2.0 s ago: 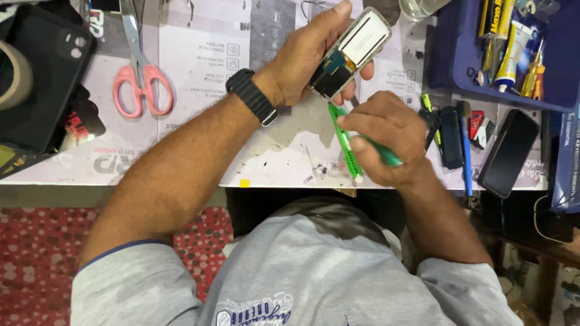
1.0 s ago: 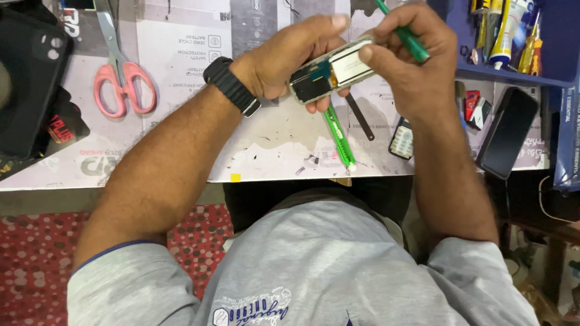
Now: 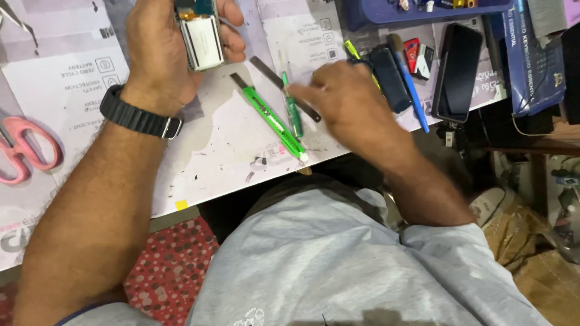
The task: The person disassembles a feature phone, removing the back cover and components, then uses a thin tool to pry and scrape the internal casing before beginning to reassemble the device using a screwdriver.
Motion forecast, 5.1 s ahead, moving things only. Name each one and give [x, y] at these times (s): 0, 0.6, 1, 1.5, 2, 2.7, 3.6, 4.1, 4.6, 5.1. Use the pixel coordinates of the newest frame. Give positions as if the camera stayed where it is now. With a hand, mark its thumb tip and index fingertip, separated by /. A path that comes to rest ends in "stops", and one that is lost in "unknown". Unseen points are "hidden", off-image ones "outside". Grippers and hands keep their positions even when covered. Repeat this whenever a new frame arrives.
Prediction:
opened feature phone body: [199, 27] [217, 19] [223, 27] [219, 33] [221, 40] [238, 51] [238, 55] [238, 54] stops
lime green precision screwdriver: [362, 62] [360, 45] [386, 33] outside outside outside [293, 8] [289, 6] outside outside
left hand: outside/[221, 1] outside outside/[249, 2] outside/[251, 5] outside/[260, 13] [233, 59]/[266, 17] [230, 66]/[269, 23] [236, 62]/[270, 19] stops
right hand: [321, 97]/[296, 86] [356, 47]/[359, 25] [397, 13]/[391, 4] outside outside [301, 4]/outside [292, 21]/outside [290, 21]/outside [293, 11]/outside [291, 12]/outside

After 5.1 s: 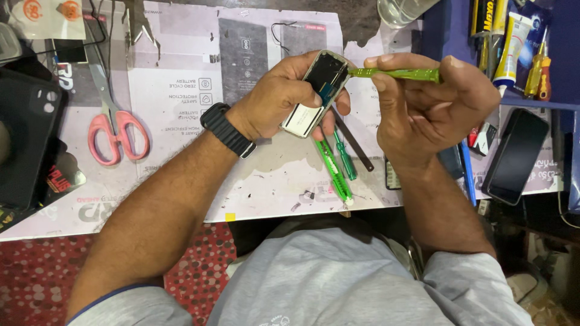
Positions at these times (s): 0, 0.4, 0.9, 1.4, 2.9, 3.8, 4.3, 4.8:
opened feature phone body: [316, 93] [317, 95] [313, 94] [313, 97] [289, 101] stops
lime green precision screwdriver: [394, 73] [394, 75] [380, 81] [389, 81] [354, 80] [349, 80] stops
left hand: [314, 101]/[348, 73] [314, 102]/[348, 74] [314, 100]/[344, 75] [315, 101]/[345, 76] [293, 102]/[324, 71] stops
right hand: [380, 78]/[449, 69] [381, 77]/[446, 70] [366, 85]/[395, 63] [376, 89]/[439, 72] [363, 86]/[411, 73] [357, 89]/[391, 72] [361, 89]/[396, 72] [358, 90]/[391, 72]

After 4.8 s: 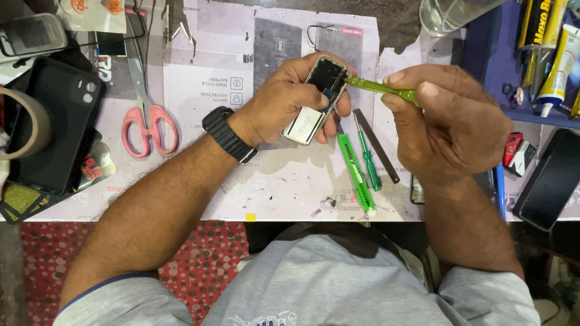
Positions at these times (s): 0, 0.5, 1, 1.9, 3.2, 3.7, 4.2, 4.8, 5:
lime green precision screwdriver: [381, 88] [376, 85] [377, 87] [409, 84] [396, 103] [367, 101] [370, 101] [372, 92] [381, 87]
left hand: [320, 102]/[350, 75] [320, 102]/[347, 75] [321, 103]/[348, 76] [315, 112]/[357, 86] [317, 115]/[360, 83] [317, 109]/[355, 82] [320, 107]/[352, 85] [322, 103]/[348, 88] [323, 103]/[348, 89]
right hand: [389, 98]/[427, 84] [386, 89]/[414, 86] [388, 88]/[414, 85] [419, 88]/[483, 66] [400, 111]/[454, 89] [374, 106]/[393, 93] [364, 107]/[396, 90] [376, 101]/[411, 91] [385, 91]/[425, 80]

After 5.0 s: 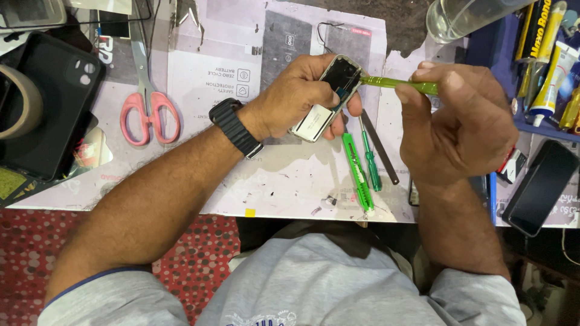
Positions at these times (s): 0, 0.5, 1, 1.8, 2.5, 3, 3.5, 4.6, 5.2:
lime green precision screwdriver: [399, 84] [388, 84] [392, 87] [405, 97] [408, 104] [399, 105] [397, 99] [415, 99] [418, 107]
left hand: [330, 100]/[356, 86] [330, 96]/[353, 83] [331, 99]/[356, 86] [330, 102]/[361, 90] [331, 104]/[364, 91] [331, 105]/[362, 91] [330, 104]/[358, 89] [325, 111]/[365, 105] [325, 112]/[366, 107]
right hand: [400, 89]/[446, 79] [391, 91]/[429, 80] [394, 96]/[430, 84] [403, 104]/[467, 84] [406, 109]/[470, 96] [398, 115]/[441, 98] [397, 104]/[442, 98] [379, 97]/[380, 83] [381, 99]/[384, 85]

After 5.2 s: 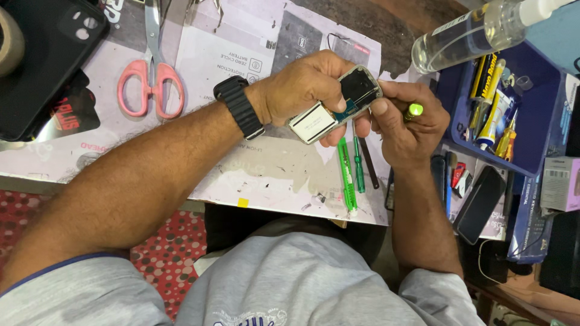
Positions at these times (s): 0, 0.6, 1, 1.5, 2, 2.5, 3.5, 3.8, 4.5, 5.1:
opened feature phone body: [335, 104] [336, 105] [336, 105] [333, 96] [343, 88] [340, 81] [339, 82] [339, 81] [338, 82] [335, 78]
lime green precision screwdriver: [412, 111] [414, 112] [415, 112] [435, 123] [444, 122] [411, 111] [413, 106] [412, 106] [409, 107] [402, 102]
left hand: [336, 106]/[371, 106] [336, 105]/[370, 107] [337, 106]/[372, 107] [330, 99]/[380, 84] [341, 90]/[399, 59] [340, 82]/[391, 48] [339, 82]/[390, 52] [339, 81]/[389, 52] [338, 80]/[386, 52] [336, 78]/[381, 51]
right hand: [381, 102]/[384, 90] [380, 102]/[384, 90] [380, 102]/[384, 90] [465, 112]/[438, 93] [431, 118]/[466, 117] [397, 112]/[459, 118] [396, 106]/[455, 112] [396, 104]/[449, 109] [393, 103]/[443, 112] [386, 96]/[432, 103]

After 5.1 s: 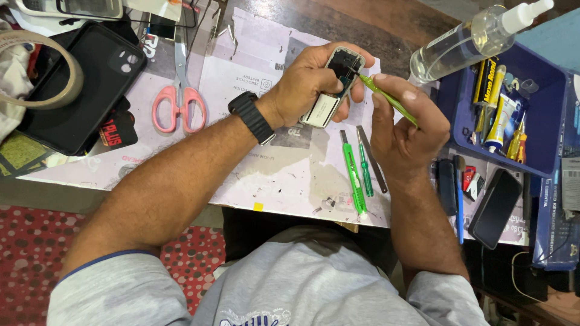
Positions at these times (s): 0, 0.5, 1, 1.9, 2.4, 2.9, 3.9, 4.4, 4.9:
opened feature phone body: [333, 87] [324, 84] [326, 80] [334, 86] [329, 89] [326, 90] [324, 94] [324, 99] [322, 102]
lime green precision screwdriver: [388, 99] [369, 97] [378, 87] [379, 96] [385, 91] [378, 89] [379, 94] [384, 103] [386, 107]
left hand: [334, 86]/[370, 61] [329, 79]/[352, 67] [330, 75]/[353, 65] [335, 87]/[367, 72] [332, 87]/[358, 78] [330, 86]/[350, 79] [329, 90]/[349, 83] [325, 97]/[354, 91] [321, 102]/[354, 92]
right hand: [375, 96]/[411, 95] [361, 97]/[367, 88] [368, 86]/[374, 77] [374, 98]/[380, 92] [377, 88]/[394, 77] [369, 88]/[383, 81] [368, 86]/[379, 84] [375, 101]/[382, 97] [376, 105]/[385, 102]

